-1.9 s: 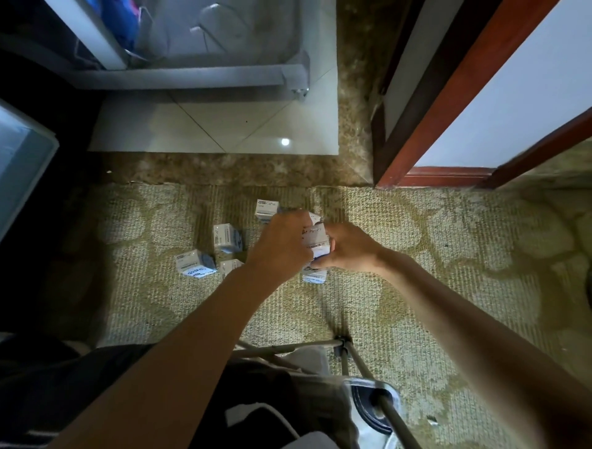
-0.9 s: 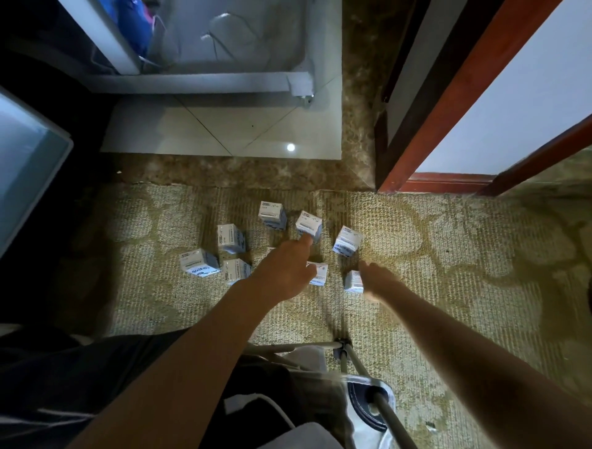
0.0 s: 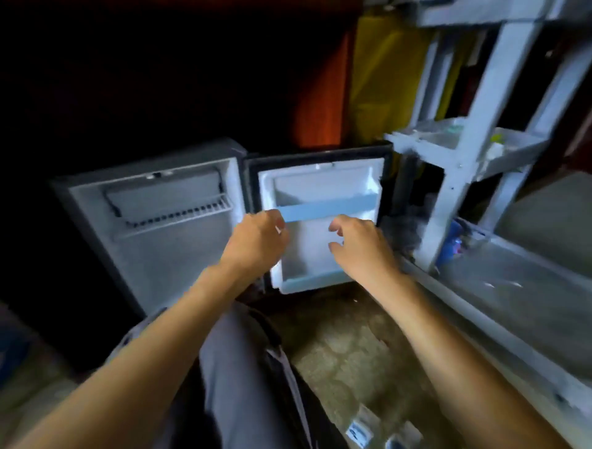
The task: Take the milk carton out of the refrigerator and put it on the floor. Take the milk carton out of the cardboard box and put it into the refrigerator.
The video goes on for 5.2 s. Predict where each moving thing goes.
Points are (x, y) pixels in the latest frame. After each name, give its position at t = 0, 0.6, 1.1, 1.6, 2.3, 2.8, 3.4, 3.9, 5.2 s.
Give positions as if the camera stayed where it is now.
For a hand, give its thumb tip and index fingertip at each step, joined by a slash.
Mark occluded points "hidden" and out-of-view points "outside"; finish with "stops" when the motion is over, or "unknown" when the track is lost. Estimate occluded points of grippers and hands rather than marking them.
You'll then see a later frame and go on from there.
blue and white milk carton: hidden hidden hidden outside outside outside (111, 226) (143, 206) (140, 201)
blue and white milk carton: hidden hidden outside outside outside outside (141, 218) (166, 195) (157, 196)
left hand: (281, 225)/(282, 225) outside outside outside outside outside (103, 220)/(96, 204) (134, 219)/(143, 197) (161, 214)/(136, 197)
right hand: (337, 239)/(332, 227) outside outside outside outside outside (141, 217)/(158, 212) (166, 207)/(176, 198) (156, 212)/(169, 202)

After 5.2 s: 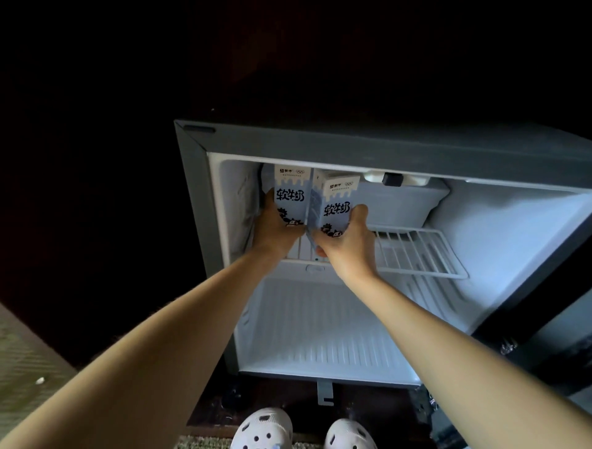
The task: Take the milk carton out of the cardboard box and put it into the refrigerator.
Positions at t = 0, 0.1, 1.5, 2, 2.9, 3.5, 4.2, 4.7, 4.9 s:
blue and white milk carton: (335, 207) (334, 205) (325, 201) stops
left hand: (316, 231)/(288, 187) (312, 231)/(290, 187) (135, 342)/(171, 309) unknown
right hand: (312, 228)/(340, 217) (310, 228)/(338, 221) (239, 330)/(231, 305) unknown

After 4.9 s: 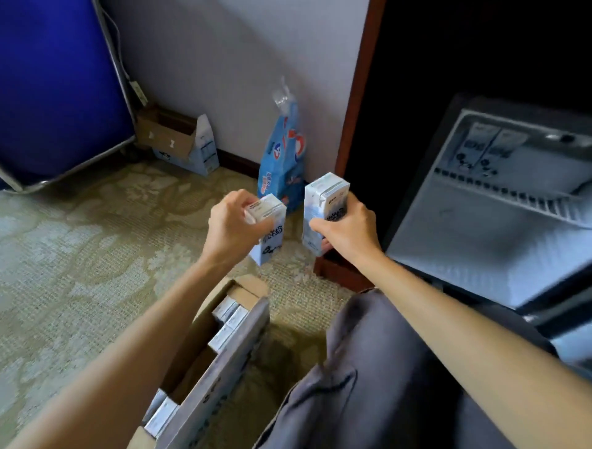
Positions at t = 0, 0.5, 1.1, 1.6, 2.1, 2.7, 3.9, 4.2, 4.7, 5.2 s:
blue and white milk carton: (325, 211) (503, 191) (535, 167) (522, 164) (516, 164) stops
blue and white milk carton: (266, 229) (437, 203) (475, 198) (475, 202) (476, 202) (548, 180) (546, 169) stops
left hand: (274, 219)/(259, 208) (448, 190)/(434, 175) (487, 189)/(475, 177) (485, 189)/(476, 181) (484, 187)/(476, 179) (553, 183)/(550, 161) (487, 181)/(502, 183) (492, 181)/(503, 177) (366, 187)/(372, 188) (197, 326)/(203, 329)
right hand: (312, 220)/(326, 199) (482, 203)/(498, 190) (518, 171)/(537, 169) (499, 172)/(522, 173) (501, 182)/(513, 181) (518, 196)/(533, 187) (526, 186)/(537, 190) (539, 197)/(550, 189) (390, 200)/(384, 198) (240, 312)/(239, 315)

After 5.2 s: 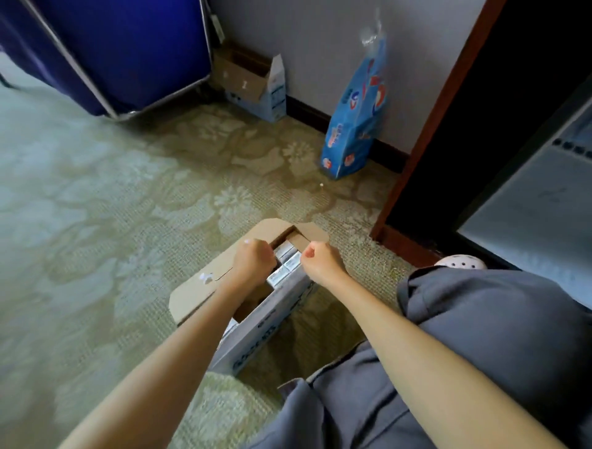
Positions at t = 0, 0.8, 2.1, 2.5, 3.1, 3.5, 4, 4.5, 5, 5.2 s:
blue and white milk carton: (278, 276) (278, 272) outside outside outside outside outside outside stops
left hand: (265, 258)/(269, 262) (281, 278)/(272, 276) outside outside outside outside outside outside (316, 209)/(319, 201) (252, 255)/(258, 248)
right hand: (306, 253)/(303, 257) (307, 264)/(307, 265) outside outside outside outside outside outside (354, 203)/(344, 203) (300, 251)/(294, 259)

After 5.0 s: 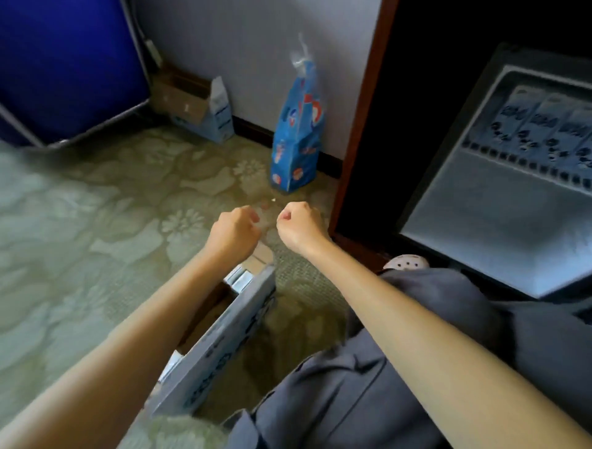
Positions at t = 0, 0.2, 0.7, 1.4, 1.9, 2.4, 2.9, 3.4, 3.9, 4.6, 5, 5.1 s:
blue and white milk carton: hidden (158, 353) (159, 348) (197, 293) (219, 284) (221, 285) (295, 197) (469, 183) (494, 221) (490, 226) (487, 215) (485, 212)
blue and white milk carton: hidden (166, 363) (166, 363) (166, 363) (171, 358) (179, 345) (252, 227) (429, 194) (467, 209) (454, 209) (455, 196) (453, 193)
left hand: (252, 225)/(257, 217) (193, 280)/(200, 271) (157, 344)/(162, 338) (206, 279)/(188, 268) (183, 357)/(179, 346) (183, 343)/(177, 339) (258, 213)/(252, 198) (439, 178)/(435, 163) (466, 203)/(470, 199) (467, 227)/(449, 197) (467, 214)/(455, 194) (465, 210)/(456, 191)
right hand: (287, 216)/(280, 218) (241, 271)/(237, 279) (223, 313)/(224, 313) (196, 318)/(205, 297) (217, 299)/(228, 273) (220, 296)/(230, 272) (288, 208)/(301, 188) (451, 195)/(468, 182) (484, 225)/(495, 220) (475, 232)/(487, 229) (470, 219)/(486, 211) (469, 217)/(485, 209)

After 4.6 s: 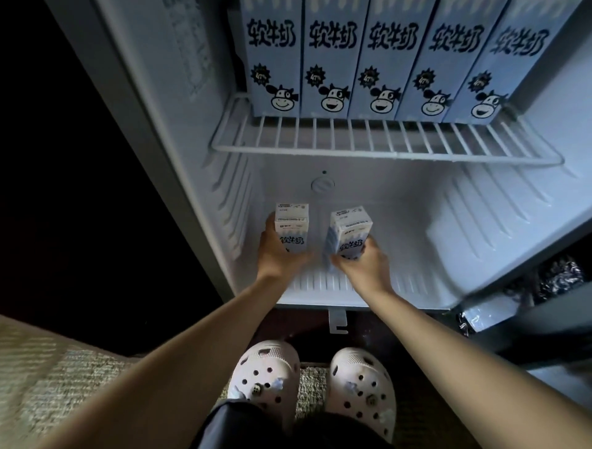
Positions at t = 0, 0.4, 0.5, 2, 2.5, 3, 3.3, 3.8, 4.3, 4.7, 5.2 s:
blue and white milk carton: (348, 237) (339, 218) (336, 213) (322, 202) stops
blue and white milk carton: (292, 230) (289, 206) (286, 201) (292, 198) stops
left hand: (319, 255)/(280, 213) (312, 231)/(288, 202) (309, 224)/(287, 196) (284, 226)/(286, 217) outside unknown
right hand: (333, 255)/(347, 241) (320, 236)/(336, 212) (318, 232)/(335, 207) (330, 229)/(343, 209) (149, 329)/(121, 333) unknown

